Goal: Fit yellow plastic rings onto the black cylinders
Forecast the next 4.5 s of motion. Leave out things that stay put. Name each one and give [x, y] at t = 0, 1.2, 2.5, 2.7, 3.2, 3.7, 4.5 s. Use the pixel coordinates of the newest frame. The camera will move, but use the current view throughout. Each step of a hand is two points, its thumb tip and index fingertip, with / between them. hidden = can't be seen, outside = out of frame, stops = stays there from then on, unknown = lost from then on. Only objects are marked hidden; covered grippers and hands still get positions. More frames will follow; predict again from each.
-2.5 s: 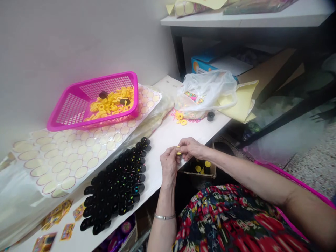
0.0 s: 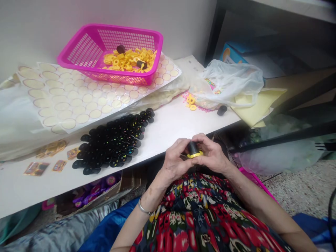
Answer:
black plastic cylinder: [193, 148] [192, 152] [195, 156] [195, 156] [198, 157] [199, 151] [204, 155]
yellow plastic ring cap: [195, 155] [197, 152] [201, 158] [200, 158] [203, 159] [206, 154] [207, 160]
left hand: [200, 161]/[195, 142] [200, 158]/[199, 146] [197, 159]/[201, 149] [197, 158]/[198, 149] [199, 157]/[202, 152] [198, 154]/[203, 146] [214, 173]/[209, 147]
right hand: [194, 161]/[193, 144] [201, 148]/[192, 148] [205, 164]/[192, 149] [205, 165]/[189, 145] [205, 162]/[193, 149] [208, 158]/[197, 143] [204, 170]/[197, 150]

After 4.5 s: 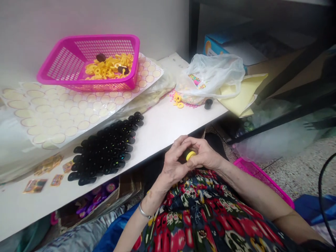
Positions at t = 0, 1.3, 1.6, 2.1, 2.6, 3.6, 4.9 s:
black plastic cylinder: [188, 152] [183, 147] [176, 148] [170, 134] [172, 131] [183, 131] [171, 140]
yellow plastic ring cap: [191, 156] [186, 151] [180, 147] [169, 129] [178, 128] [189, 131] [173, 137]
left hand: [200, 168]/[192, 143] [196, 164]/[187, 140] [189, 153]/[185, 141] [177, 134]/[173, 128] [175, 135]/[172, 124] [182, 138]/[185, 127] [177, 145]/[178, 134]
right hand: [187, 166]/[180, 148] [180, 157]/[175, 146] [180, 143]/[175, 146] [174, 132]/[168, 130] [178, 130]/[176, 125] [191, 134]/[183, 128] [177, 141]/[170, 141]

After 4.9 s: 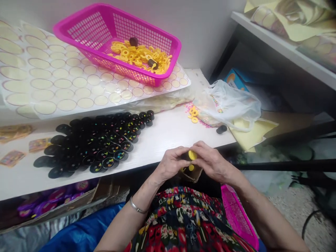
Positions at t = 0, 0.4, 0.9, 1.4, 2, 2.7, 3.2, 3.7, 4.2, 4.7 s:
black plastic cylinder: [187, 155] [186, 154] [184, 153] [185, 154] [188, 153] [199, 177] [201, 186] [201, 181] [194, 175] hidden
yellow plastic ring cap: [193, 155] [191, 151] [189, 150] [191, 151] [193, 152] [205, 177] [209, 189] [203, 185] [197, 176] [198, 177]
left hand: [193, 163]/[195, 151] [193, 161]/[194, 150] [191, 159]/[192, 149] [191, 159]/[191, 151] [188, 157]/[192, 150] [198, 186]/[205, 172] [205, 197]/[208, 184] [206, 196]/[209, 171] [202, 184]/[202, 169] [203, 187]/[202, 168]
right hand: [196, 160]/[189, 157] [189, 153]/[192, 156] [189, 149]/[194, 158] [191, 148]/[195, 159] [191, 158]/[189, 151] [205, 176]/[198, 173] [211, 198]/[190, 170] [202, 196]/[195, 173] [194, 182]/[190, 170] [194, 182]/[191, 172]

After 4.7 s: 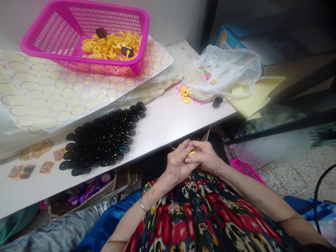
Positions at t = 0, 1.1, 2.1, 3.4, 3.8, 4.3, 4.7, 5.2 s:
black plastic cylinder: hidden [189, 147] [197, 159] [188, 148] [188, 149] [190, 149] [187, 146] [190, 148]
yellow plastic ring cap: [192, 154] [192, 145] [200, 161] [194, 147] [195, 147] [197, 149] [194, 144] [195, 148]
left hand: [199, 163]/[195, 145] [190, 156]/[193, 148] [204, 170]/[208, 156] [194, 155]/[192, 145] [191, 153]/[191, 145] [193, 154]/[192, 146] [194, 152]/[189, 143] [191, 153]/[194, 144]
right hand: [186, 160]/[184, 151] [192, 150]/[187, 146] [196, 171]/[187, 156] [198, 153]/[193, 143] [197, 149]/[191, 144] [198, 142]/[192, 149] [195, 148]/[191, 144] [198, 137]/[189, 143]

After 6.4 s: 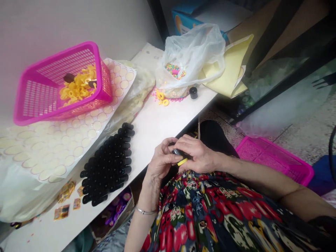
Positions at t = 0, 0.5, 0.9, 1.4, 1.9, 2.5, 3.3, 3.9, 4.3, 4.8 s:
black plastic cylinder: [179, 154] [179, 151] [178, 154] [179, 151] [167, 148] [168, 146] [153, 156] [178, 155] [191, 160] [183, 157]
yellow plastic ring cap: [183, 162] [183, 157] [181, 160] [181, 156] [173, 149] [174, 147] [179, 149] [183, 151] [187, 153] [191, 155]
left hand: [182, 158]/[177, 142] [180, 154]/[178, 145] [178, 157]/[178, 149] [177, 153]/[178, 141] [166, 150]/[164, 141] [168, 149]/[164, 139] [160, 160]/[158, 147] [178, 164]/[182, 150] [192, 168]/[198, 155] [189, 164]/[188, 148]
right hand: [178, 172]/[170, 153] [176, 168]/[171, 154] [180, 173]/[167, 153] [179, 168]/[169, 144] [176, 154]/[169, 146] [177, 140]/[176, 153] [172, 129]/[157, 148] [181, 125]/[160, 143] [185, 132]/[183, 151] [193, 151]/[178, 151]

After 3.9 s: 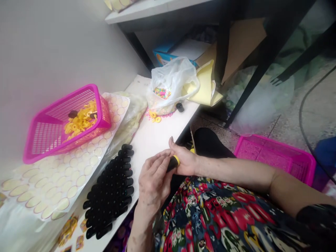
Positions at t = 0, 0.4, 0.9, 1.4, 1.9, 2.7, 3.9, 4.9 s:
black plastic cylinder: [172, 163] [185, 167] [177, 165] [178, 165] [178, 163] [168, 156] hidden hidden
yellow plastic ring cap: [177, 160] [180, 160] [184, 162] [182, 162] [181, 161] [169, 151] hidden hidden
black plastic cylinder: hidden hidden hidden hidden hidden hidden [136, 142] [155, 138]
left hand: [174, 172]/[174, 158] [188, 174]/[189, 160] [185, 171]/[181, 156] [186, 170]/[184, 158] [185, 167]/[184, 159] [174, 160]/[170, 153] [137, 143]/[138, 141] [160, 139]/[156, 135]
right hand: [172, 136]/[156, 156] [176, 142]/[178, 160] [184, 157]/[172, 160] [182, 163]/[172, 162] [179, 161]/[172, 159] [167, 159]/[164, 155] [170, 119]/[170, 121] [164, 127]/[167, 129]

